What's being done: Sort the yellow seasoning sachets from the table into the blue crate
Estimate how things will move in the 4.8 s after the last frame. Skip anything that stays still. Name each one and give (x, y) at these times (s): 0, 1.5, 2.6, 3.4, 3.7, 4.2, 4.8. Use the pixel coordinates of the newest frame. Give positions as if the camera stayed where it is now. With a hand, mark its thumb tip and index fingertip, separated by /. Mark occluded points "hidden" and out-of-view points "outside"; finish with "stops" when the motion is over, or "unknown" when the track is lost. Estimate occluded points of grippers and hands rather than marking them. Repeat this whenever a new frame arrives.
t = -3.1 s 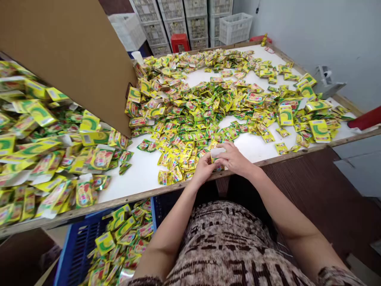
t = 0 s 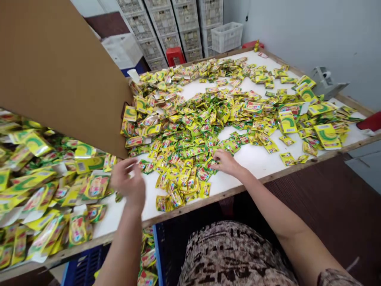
small yellow seasoning box: hidden (241, 119) (235, 166) (225, 183) (220, 183) (225, 183) (227, 181)
bunch of green and yellow sachets: (213, 164) (244, 165) (259, 154) (226, 178) hidden hidden hidden
left hand: (156, 153)/(156, 150) (242, 124)/(240, 121) (242, 167)/(236, 165) (233, 188)/(231, 179) (230, 188)/(230, 179) (222, 182)/(228, 173) (222, 174)/(222, 167)
right hand: (213, 167)/(217, 163) (242, 168)/(243, 164) (257, 159)/(256, 152) (231, 178)/(227, 180) (226, 178)/(222, 180) (229, 178)/(227, 174) (226, 174)/(224, 171)

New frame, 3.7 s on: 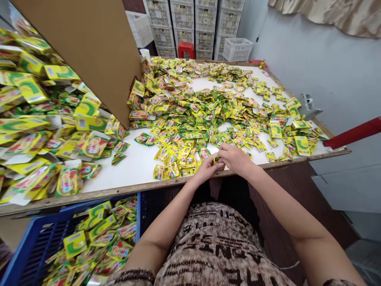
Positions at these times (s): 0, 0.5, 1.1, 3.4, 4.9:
small yellow seasoning box: (276, 130) (276, 130) (276, 130) (272, 138) (218, 162)
left hand: (225, 164)/(225, 160) (219, 158)/(224, 155) (220, 154)/(219, 149) (277, 136)/(275, 130) (223, 161)/(220, 158)

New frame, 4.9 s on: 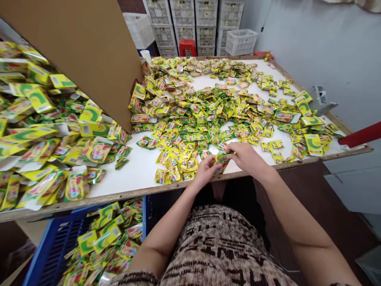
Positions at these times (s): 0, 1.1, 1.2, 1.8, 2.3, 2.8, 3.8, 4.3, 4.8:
small yellow seasoning box: (218, 164) (217, 160) (217, 161) (219, 163) (218, 161) (230, 159) hidden hidden hidden
bunch of green and yellow sachets: hidden hidden hidden hidden hidden hidden (236, 150) (226, 139) (220, 145)
left hand: (224, 164)/(221, 160) (225, 165)/(223, 158) (224, 165)/(224, 158) (220, 161)/(224, 158) (223, 158)/(221, 153) (223, 157)/(222, 154) (138, 227)/(135, 232) unknown
right hand: (228, 155)/(223, 155) (220, 161)/(220, 162) (219, 163)/(219, 164) (227, 161)/(226, 160) (225, 158)/(223, 153) (225, 154)/(224, 154) (235, 152)/(234, 147) (226, 145)/(221, 139) (227, 144)/(217, 144)

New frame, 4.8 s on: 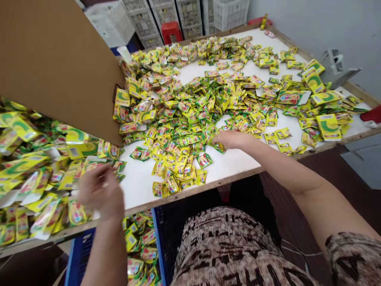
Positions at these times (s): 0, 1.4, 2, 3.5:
small yellow seasoning box: hidden (227, 155) (224, 168) (219, 169)
bunch of green and yellow sachets: (218, 145) (238, 144) (226, 161) hidden
left hand: (114, 169)/(113, 162) (228, 156)/(228, 154) (224, 168)/(224, 164) (216, 162)/(215, 154)
right hand: (226, 144)/(216, 145) (238, 142)/(234, 140) (232, 161)/(225, 160) (220, 163)/(220, 159)

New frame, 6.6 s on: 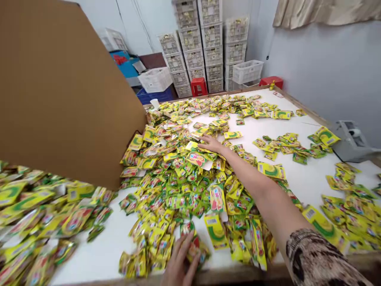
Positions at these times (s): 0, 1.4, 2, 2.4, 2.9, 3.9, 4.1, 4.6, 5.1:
small yellow seasoning box: (215, 230) (215, 230) (215, 230) (215, 230) (215, 230) (191, 254) (190, 249) (203, 244) (192, 264)
bunch of green and yellow sachets: hidden (183, 221) (186, 254) (182, 251) (179, 253) (178, 264) hidden hidden hidden
left hand: (195, 257)/(195, 234) outside (152, 256)/(159, 246) (152, 271)/(158, 258) (162, 253)/(167, 238) (176, 276)/(180, 258) (183, 276)/(185, 262) (179, 271)/(188, 256) outside/(179, 261)
right hand: (198, 146)/(198, 138) (184, 230)/(182, 225) (189, 264)/(184, 256) (178, 262)/(180, 250) (180, 268)/(183, 261) (183, 267)/(179, 256) (177, 281)/(174, 277) (188, 268)/(189, 253) (186, 273)/(183, 266)

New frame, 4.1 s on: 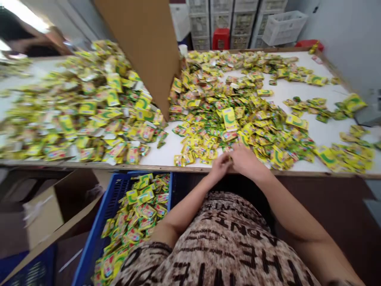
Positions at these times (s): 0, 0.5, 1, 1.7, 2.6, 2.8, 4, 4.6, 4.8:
small yellow seasoning box: (229, 161) (237, 161) (234, 164) (230, 160) (234, 167) (216, 165) hidden hidden hidden
small yellow seasoning box: (229, 120) (229, 120) (229, 120) (229, 120) (229, 120) (229, 120) (231, 125) (226, 155) (227, 156)
bunch of green and yellow sachets: hidden hidden hidden hidden hidden hidden (243, 149) (231, 151) (230, 147)
left hand: (234, 164)/(233, 160) (234, 159)/(235, 157) (233, 161)/(234, 154) (231, 154)/(231, 151) (234, 166)/(238, 161) (215, 159)/(218, 156) (232, 130)/(233, 126) (231, 157)/(229, 153) (229, 156)/(226, 154)
right hand: (234, 162)/(231, 161) (240, 158)/(238, 154) (240, 159)/(236, 158) (234, 151)/(232, 151) (238, 163)/(235, 162) (232, 152)/(227, 150) (239, 150)/(242, 148) (232, 153)/(229, 153) (230, 149)/(227, 148)

